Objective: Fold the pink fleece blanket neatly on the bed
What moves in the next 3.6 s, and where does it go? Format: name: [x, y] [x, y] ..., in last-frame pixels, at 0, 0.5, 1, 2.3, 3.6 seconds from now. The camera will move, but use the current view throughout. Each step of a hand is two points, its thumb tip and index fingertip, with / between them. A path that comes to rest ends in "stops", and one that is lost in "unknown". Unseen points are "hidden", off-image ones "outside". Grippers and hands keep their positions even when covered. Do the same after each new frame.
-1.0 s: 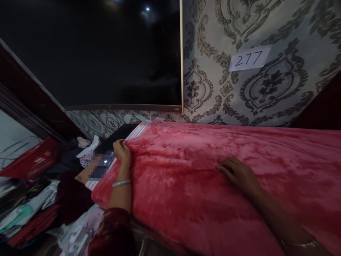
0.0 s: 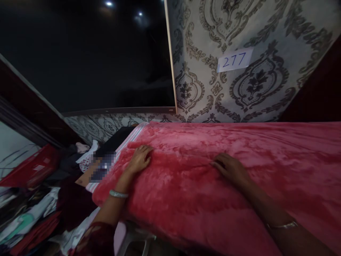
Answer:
pink fleece blanket: [229, 181] [243, 187] [240, 190] [277, 214] outside
left hand: [149, 156]/[153, 150] [147, 149]/[149, 151] [145, 148]/[147, 150] [145, 165]/[139, 161] [126, 89]/[108, 91]
right hand: [212, 161]/[213, 165] [221, 157]/[222, 161] [221, 168]/[222, 164] [267, 165]/[265, 168] unknown

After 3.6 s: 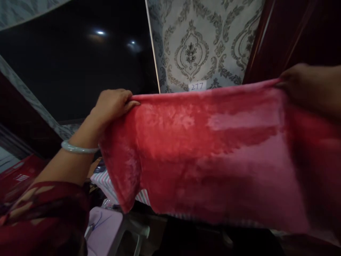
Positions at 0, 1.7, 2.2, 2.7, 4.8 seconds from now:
pink fleece blanket: [224, 153] [209, 163] [208, 158] [212, 155] [210, 154]
left hand: [139, 102]/[128, 103] [150, 144]/[147, 145] [146, 143]/[144, 146] unknown
right hand: [260, 90]/[270, 86] [216, 135]/[219, 137] [207, 139]/[208, 137] [208, 169]/[204, 169] [203, 149]/[201, 150]

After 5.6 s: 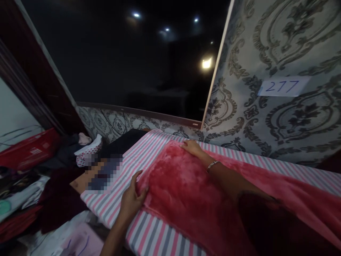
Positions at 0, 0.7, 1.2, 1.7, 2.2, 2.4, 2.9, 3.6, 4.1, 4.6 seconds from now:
pink fleece blanket: [234, 205] [218, 210] [213, 204] [208, 207] [242, 217] [274, 235] outside outside outside outside
left hand: [147, 187]/[141, 172] [147, 187]/[141, 172] [130, 182]/[125, 167] [127, 188]/[120, 175] [126, 183]/[121, 173] [128, 182]/[121, 172] unknown
right hand: [180, 145]/[183, 146] [180, 143]/[182, 143] [179, 134]/[179, 135] [173, 145]/[174, 144] [217, 160]/[218, 158] [282, 186]/[275, 175] unknown

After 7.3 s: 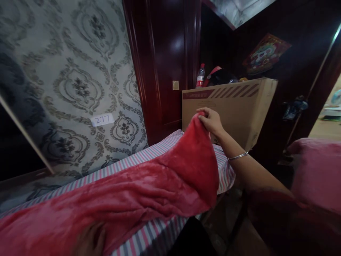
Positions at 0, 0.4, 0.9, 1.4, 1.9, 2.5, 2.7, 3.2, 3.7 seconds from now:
pink fleece blanket: [139, 192] [63, 246] [89, 227] [94, 225] [100, 215] [107, 209] [107, 210] [106, 210] [104, 213]
left hand: [102, 228]/[103, 226] [117, 200]/[120, 185] [138, 214]/[138, 204] [135, 198]/[141, 192] [184, 187]/[183, 179] [175, 180]/[181, 176] [177, 179]/[180, 176] [176, 175]/[174, 177] [179, 183]/[174, 184]
right hand: [199, 117]/[196, 112] [132, 193]/[120, 194] [151, 234]/[137, 231] [175, 195]/[171, 195] [190, 193]/[184, 191] [192, 182]/[189, 181] [191, 182]/[188, 180] [192, 180]/[190, 181] [192, 178]/[190, 178]

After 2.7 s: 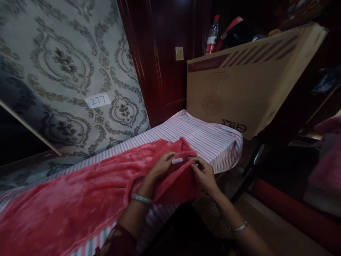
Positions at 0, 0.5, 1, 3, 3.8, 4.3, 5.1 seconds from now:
pink fleece blanket: [107, 188] [107, 189] [105, 191] [88, 199] [167, 144] [173, 126] [186, 149]
left hand: [177, 160]/[180, 158] [175, 157]/[173, 159] [179, 163]/[174, 164] [129, 172]/[130, 157] [133, 63]/[132, 61] [155, 26]/[156, 24] [190, 107]/[190, 106]
right hand: [191, 163]/[188, 162] [192, 162]/[190, 162] [192, 160]/[190, 160] [208, 145]/[207, 140] [241, 62]/[243, 57] [276, 49]/[276, 44] [230, 125]/[232, 125]

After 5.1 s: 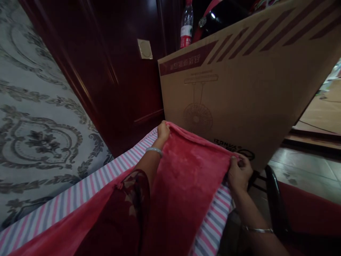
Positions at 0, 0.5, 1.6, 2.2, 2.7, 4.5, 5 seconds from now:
pink fleece blanket: [168, 206] [153, 222] [134, 237] [150, 214] [160, 205] outside outside
left hand: [168, 126]/[169, 123] [150, 151]/[148, 156] [126, 166]/[128, 167] [162, 148]/[159, 151] [164, 140]/[164, 140] outside unknown

